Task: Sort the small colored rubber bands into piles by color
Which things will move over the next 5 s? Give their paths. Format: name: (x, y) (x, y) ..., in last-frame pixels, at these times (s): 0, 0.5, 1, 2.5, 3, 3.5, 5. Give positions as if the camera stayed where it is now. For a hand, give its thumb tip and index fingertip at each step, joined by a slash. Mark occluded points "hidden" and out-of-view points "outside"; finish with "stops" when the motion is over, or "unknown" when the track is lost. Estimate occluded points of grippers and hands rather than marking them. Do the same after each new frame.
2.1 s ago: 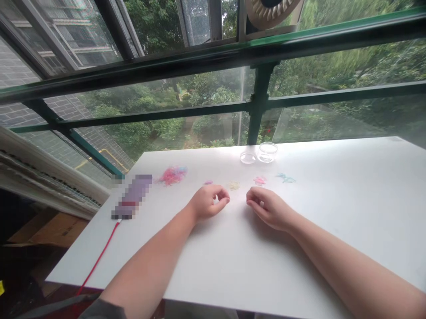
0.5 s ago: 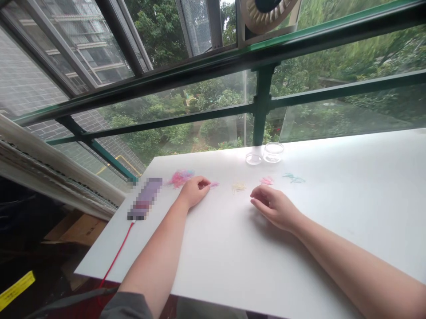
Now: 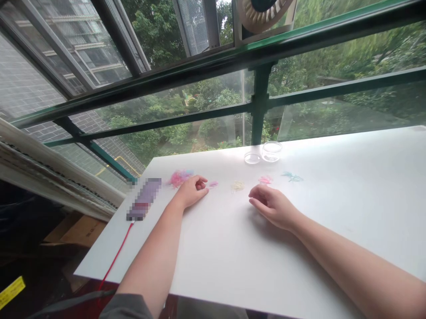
left hand: (207, 190)/(207, 182) (206, 192)/(206, 189) (213, 187)/(215, 180) (211, 183)/(212, 178) (211, 183)/(212, 182) (209, 181)/(210, 182) (235, 206)/(236, 202)

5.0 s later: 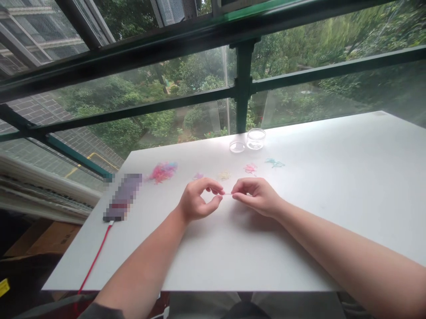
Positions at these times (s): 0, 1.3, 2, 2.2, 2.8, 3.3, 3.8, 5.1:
small pink rubber band: (227, 194) (258, 164) hidden hidden hidden hidden hidden hidden
left hand: (220, 197)/(222, 192) (205, 183)/(207, 181) (206, 182)/(207, 180) (205, 181)/(206, 180) (215, 191)/(218, 189) (218, 191)/(224, 183) (183, 180)/(188, 167) (183, 172)/(188, 168)
right hand: (233, 196)/(234, 198) (265, 166)/(259, 166) (251, 166)/(252, 160) (259, 162)/(256, 159) (257, 177)/(250, 178) (252, 191)/(238, 189) (254, 190)/(248, 193) (254, 189)/(248, 192)

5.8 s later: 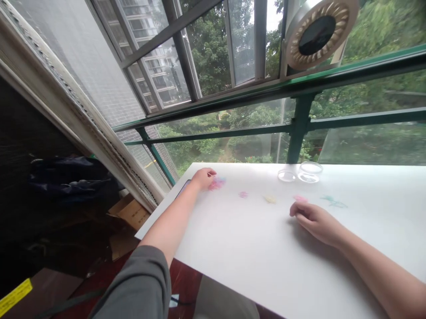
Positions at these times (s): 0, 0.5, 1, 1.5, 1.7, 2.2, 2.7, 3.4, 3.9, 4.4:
left hand: (215, 178)/(216, 176) (213, 179)/(219, 178) (209, 178)/(214, 172) (215, 187)/(217, 181) (212, 181)/(216, 177) (214, 175)/(215, 174) (214, 179)/(215, 177) (218, 195)/(216, 196) (279, 208)/(277, 208) (282, 220)/(279, 219)
right hand: (298, 218)/(294, 220) (297, 218)/(292, 219) (297, 217)/(291, 218) (296, 217)/(291, 218) (296, 217)/(290, 218) (297, 218)/(289, 218) (296, 217)/(290, 219) (296, 217)/(291, 218) (288, 219)/(286, 220) (289, 219)/(287, 219)

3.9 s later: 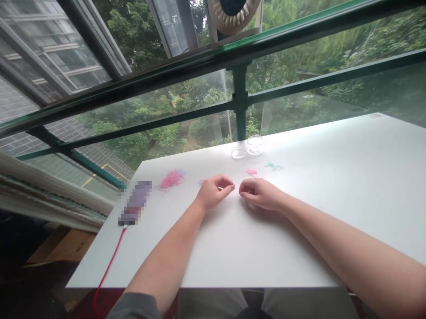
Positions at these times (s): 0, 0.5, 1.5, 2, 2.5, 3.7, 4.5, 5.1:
left hand: (234, 188)/(233, 187) (238, 198)/(236, 197) (238, 197)/(239, 196) (238, 197)/(237, 198) (238, 197)/(237, 199) (227, 195)/(224, 196) (235, 200)/(235, 203) (234, 199)/(234, 201)
right hand: (243, 195)/(242, 196) (243, 195)/(242, 195) (242, 194)/(244, 198) (242, 194)/(244, 198) (242, 194)/(244, 198) (251, 178)/(258, 184) (242, 200)/(243, 202) (242, 198)/(243, 199)

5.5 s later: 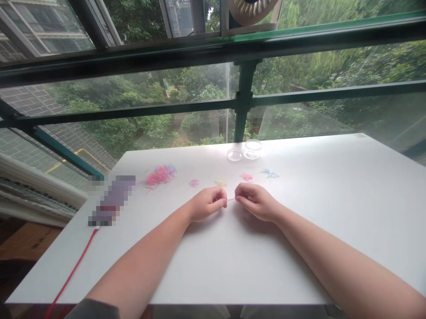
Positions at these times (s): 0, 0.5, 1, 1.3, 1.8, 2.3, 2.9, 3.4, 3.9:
small pinkish-purple rubber band: (231, 199) (229, 202) (229, 200) (228, 201) (230, 203) hidden hidden (230, 209) hidden
left hand: (226, 203)/(225, 205) (224, 204)/(221, 205) (225, 201)/(223, 203) (225, 201)/(224, 203) (228, 207)/(226, 203) (226, 209)/(223, 210) (223, 205)/(220, 205) (228, 208)/(226, 209) (227, 213)/(225, 212)
right hand: (239, 199)/(240, 202) (237, 203)/(240, 206) (236, 204)/(236, 202) (234, 204)/(234, 204) (235, 204)/(236, 206) (240, 210)/(240, 211) (241, 207)/(242, 208) (235, 210)/(235, 211) (241, 213)/(240, 214)

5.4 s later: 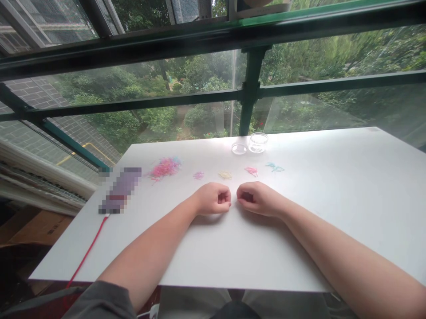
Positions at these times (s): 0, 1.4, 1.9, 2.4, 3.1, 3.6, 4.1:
left hand: (227, 207)/(227, 207) (196, 177)/(195, 177) (190, 170)/(191, 170) (148, 156)/(158, 157) (175, 175)/(174, 168) (167, 173)/(170, 169) (168, 167)/(170, 164)
right hand: (245, 202)/(243, 203) (242, 196)/(242, 200) stops

